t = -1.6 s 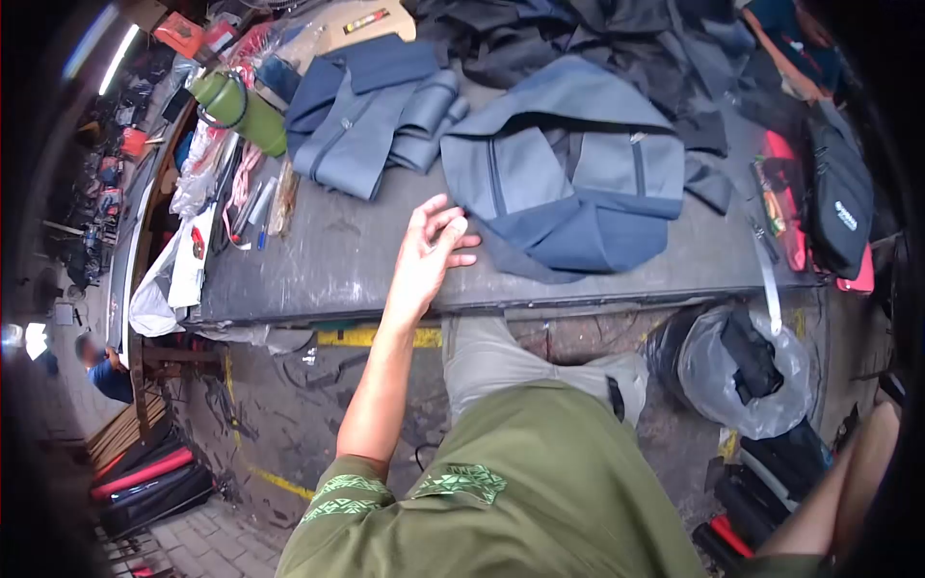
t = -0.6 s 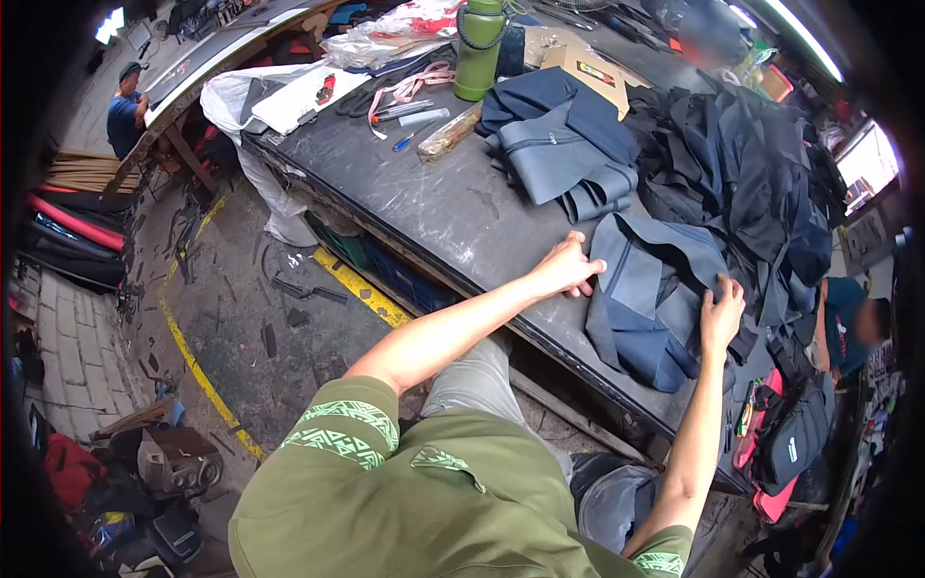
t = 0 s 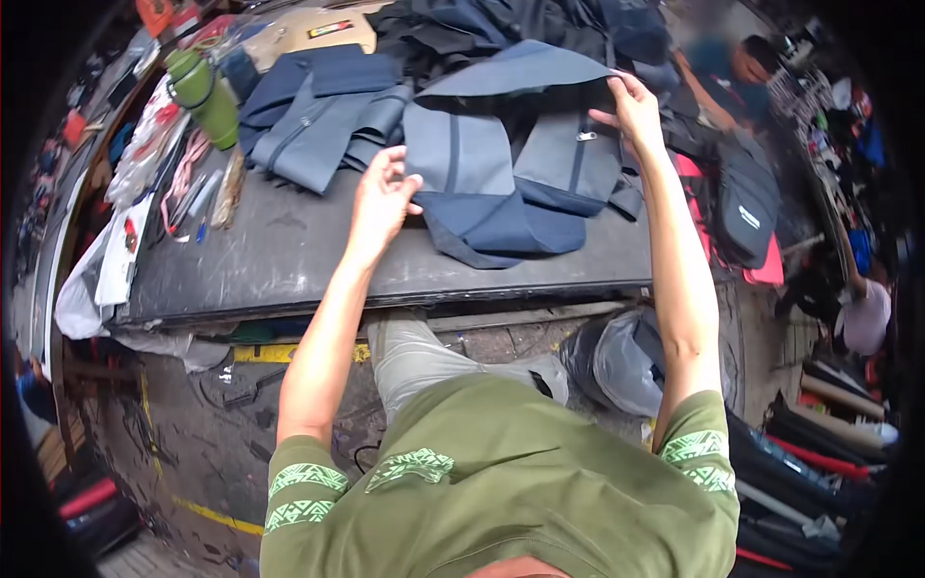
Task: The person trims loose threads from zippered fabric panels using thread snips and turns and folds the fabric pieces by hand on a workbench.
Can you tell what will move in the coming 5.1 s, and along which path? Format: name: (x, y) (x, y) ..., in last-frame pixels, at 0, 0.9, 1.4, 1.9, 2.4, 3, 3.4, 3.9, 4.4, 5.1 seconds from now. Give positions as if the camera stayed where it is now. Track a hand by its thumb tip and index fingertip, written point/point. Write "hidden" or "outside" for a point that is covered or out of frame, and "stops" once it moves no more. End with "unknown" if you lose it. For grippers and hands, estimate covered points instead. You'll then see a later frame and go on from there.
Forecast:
gray and navy zippered fabric panel: (513, 156) (582, 174) (569, 219) (532, 226) (594, 238) (775, 352) (738, 407) (735, 411) (758, 437) (710, 453)
left hand: (419, 179)/(406, 150) (444, 85)/(453, 93) (444, 130)/(435, 148) (461, 132)/(464, 138) (564, 116)/(553, 126) (788, 260)/(788, 260) (740, 345)/(735, 346) (707, 350)/(711, 319) (690, 376)/(683, 348) (672, 427)/(659, 422)
right hand: (611, 77)/(602, 73) (712, 143)/(704, 147) (671, 201)/(668, 207) (559, 305)/(539, 297) (704, 347)/(695, 315) (811, 449)/(799, 435) (789, 463)/(783, 435) (769, 428)/(767, 413) (796, 488)/(799, 462) (792, 498)/(789, 469)

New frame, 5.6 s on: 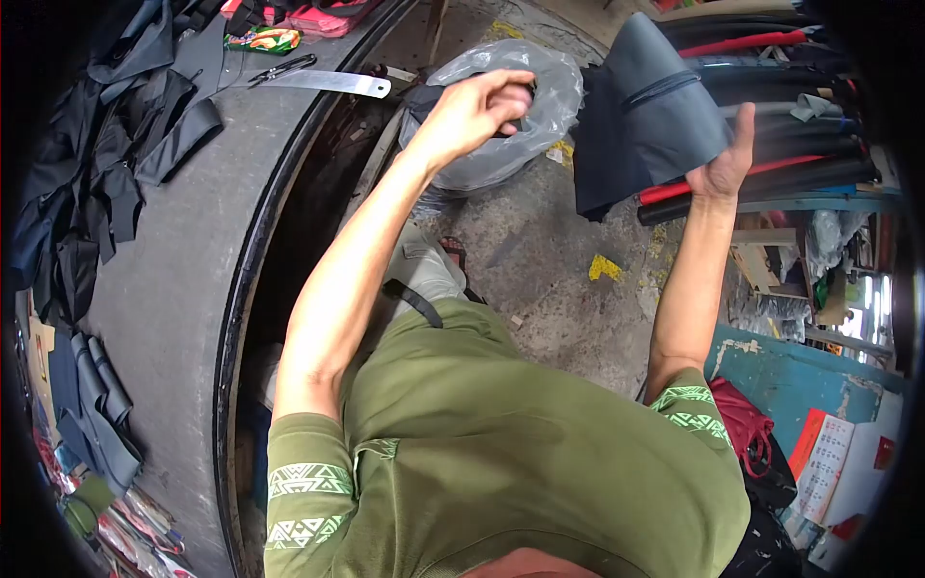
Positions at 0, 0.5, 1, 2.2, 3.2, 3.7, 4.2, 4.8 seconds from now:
gray and navy zippered fabric panel: (653, 116) (610, 98) (566, 95) (675, 92) (170, 197) (175, 284) (187, 263) (178, 272)
left hand: (532, 101)/(529, 110) (609, 43)/(593, 32) (492, 92)/(480, 84) (571, 159)/(546, 60) (111, 313)/(115, 296) (138, 355)/(121, 339) (146, 317)/(129, 298) (140, 333)/(124, 317)
right hand: (749, 103)/(682, 80) (743, 80)/(653, 41) (778, 63)/(704, 17) unknown

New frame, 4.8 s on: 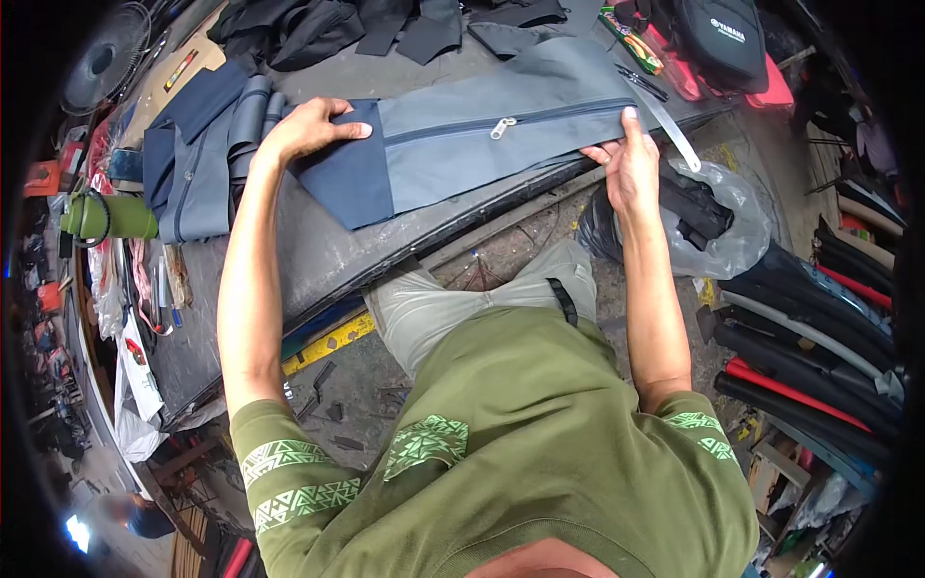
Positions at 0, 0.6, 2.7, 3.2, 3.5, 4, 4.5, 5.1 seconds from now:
gray and navy zippered fabric panel: (470, 133) (475, 136) hidden (364, 183) (396, 167) (451, 143) (442, 173) (432, 171)
left hand: (366, 137)/(345, 109) (411, 123)/(400, 92) unknown
right hand: (631, 107)/(605, 109) (651, 122)/(600, 128) unknown

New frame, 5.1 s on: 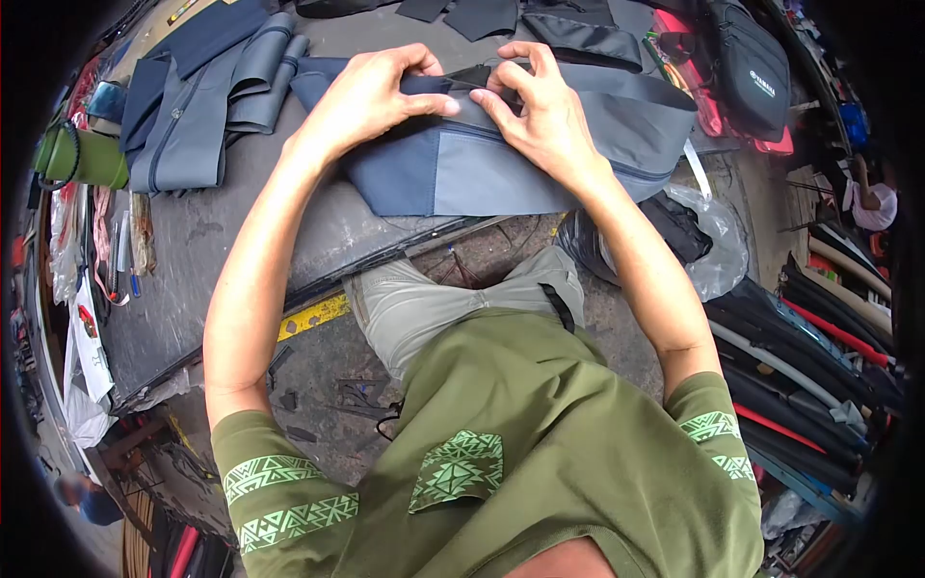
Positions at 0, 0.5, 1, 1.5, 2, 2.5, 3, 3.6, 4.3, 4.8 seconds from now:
gray and navy zippered fabric panel: (484, 152) (507, 145) (504, 149) (518, 128) (518, 158) (515, 165) (509, 163) (516, 165) (508, 159) (515, 117)
left hand: (451, 92)/(432, 72) (466, 64)/(463, 60) (469, 57)/(466, 47) (479, 51)/(486, 37) (466, 131)/(486, 113) (469, 114)/(472, 96) (464, 125)/(475, 108) (468, 108)/(474, 88) (470, 86)/(470, 66) (409, 41)/(404, 30)
right hand: (477, 98)/(498, 93) (498, 88)/(519, 79) (501, 88)/(515, 78) (509, 67)/(528, 55) (518, 129)/(529, 111) (508, 118)/(513, 100) (517, 127)/(517, 113) (509, 110)/(512, 96) (517, 108)/(515, 66) (683, 170)/(701, 144)

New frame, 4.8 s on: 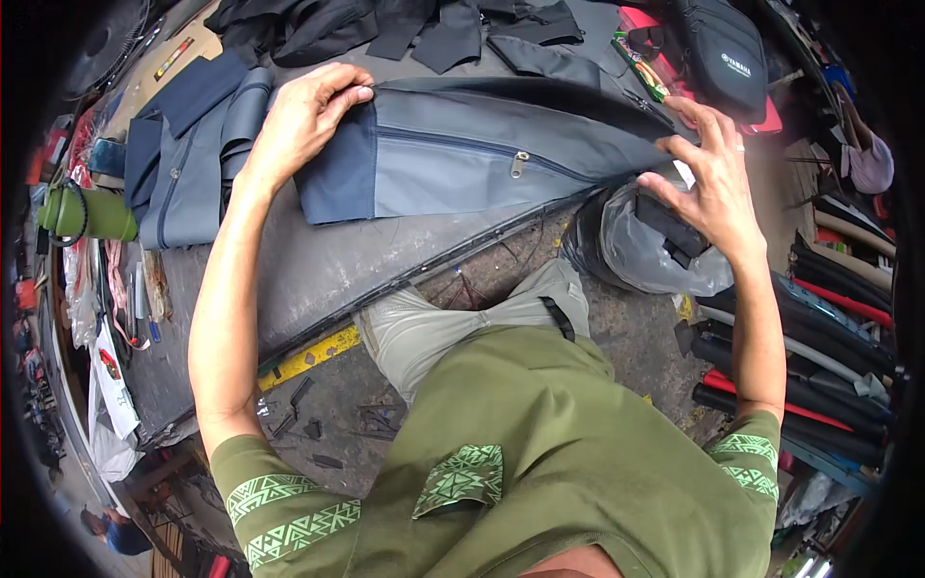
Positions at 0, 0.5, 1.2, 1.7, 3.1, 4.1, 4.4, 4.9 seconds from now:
gray and navy zippered fabric panel: (477, 152) (478, 160) (481, 158) (457, 117) (464, 144) (472, 142) (470, 144) (437, 130)
black thread snips: (647, 107) (647, 107) (647, 107) (647, 107) (650, 155) (629, 166) (655, 118) (662, 126)
left hand: (369, 92)/(365, 81) (352, 112)/(346, 106) (351, 117)/(341, 112) (577, 144)/(589, 80) (626, 159)/(613, 153) (621, 165)/(609, 160) (619, 159)/(610, 154) (629, 99)/(632, 77)
right hand: (653, 176)/(668, 146) (662, 157)/(670, 150) (662, 148)/(667, 140) (653, 164)/(671, 163) (664, 170)/(644, 162) (649, 175)/(634, 187) (652, 125)/(655, 118) (584, 165)/(594, 120)

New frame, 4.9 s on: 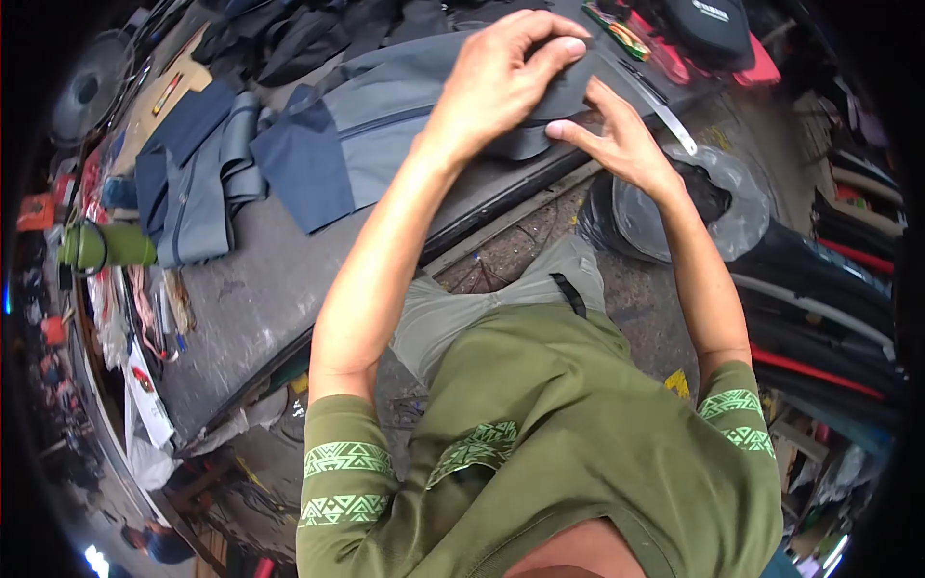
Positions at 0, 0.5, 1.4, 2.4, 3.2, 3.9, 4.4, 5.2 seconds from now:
gray and navy zippered fabric panel: (397, 123) (443, 100) (475, 108) (467, 104) (417, 151) (497, 144) (412, 167) (405, 166)
left hand: (572, 55)/(574, 33) (428, 175)/(410, 110) (462, 166)/(437, 93) (350, 125)/(342, 115) (361, 145)/(343, 111) (379, 151)/(375, 135) (389, 215)/(386, 196) (389, 185)/(381, 172)
right hand: (551, 132)/(560, 85) (591, 51)/(596, 12) (652, 114)/(645, 79) (646, 40)/(647, 21) (408, 128)/(412, 111) (408, 146)/(387, 119) (427, 195)/(414, 187) (416, 175)/(410, 163)

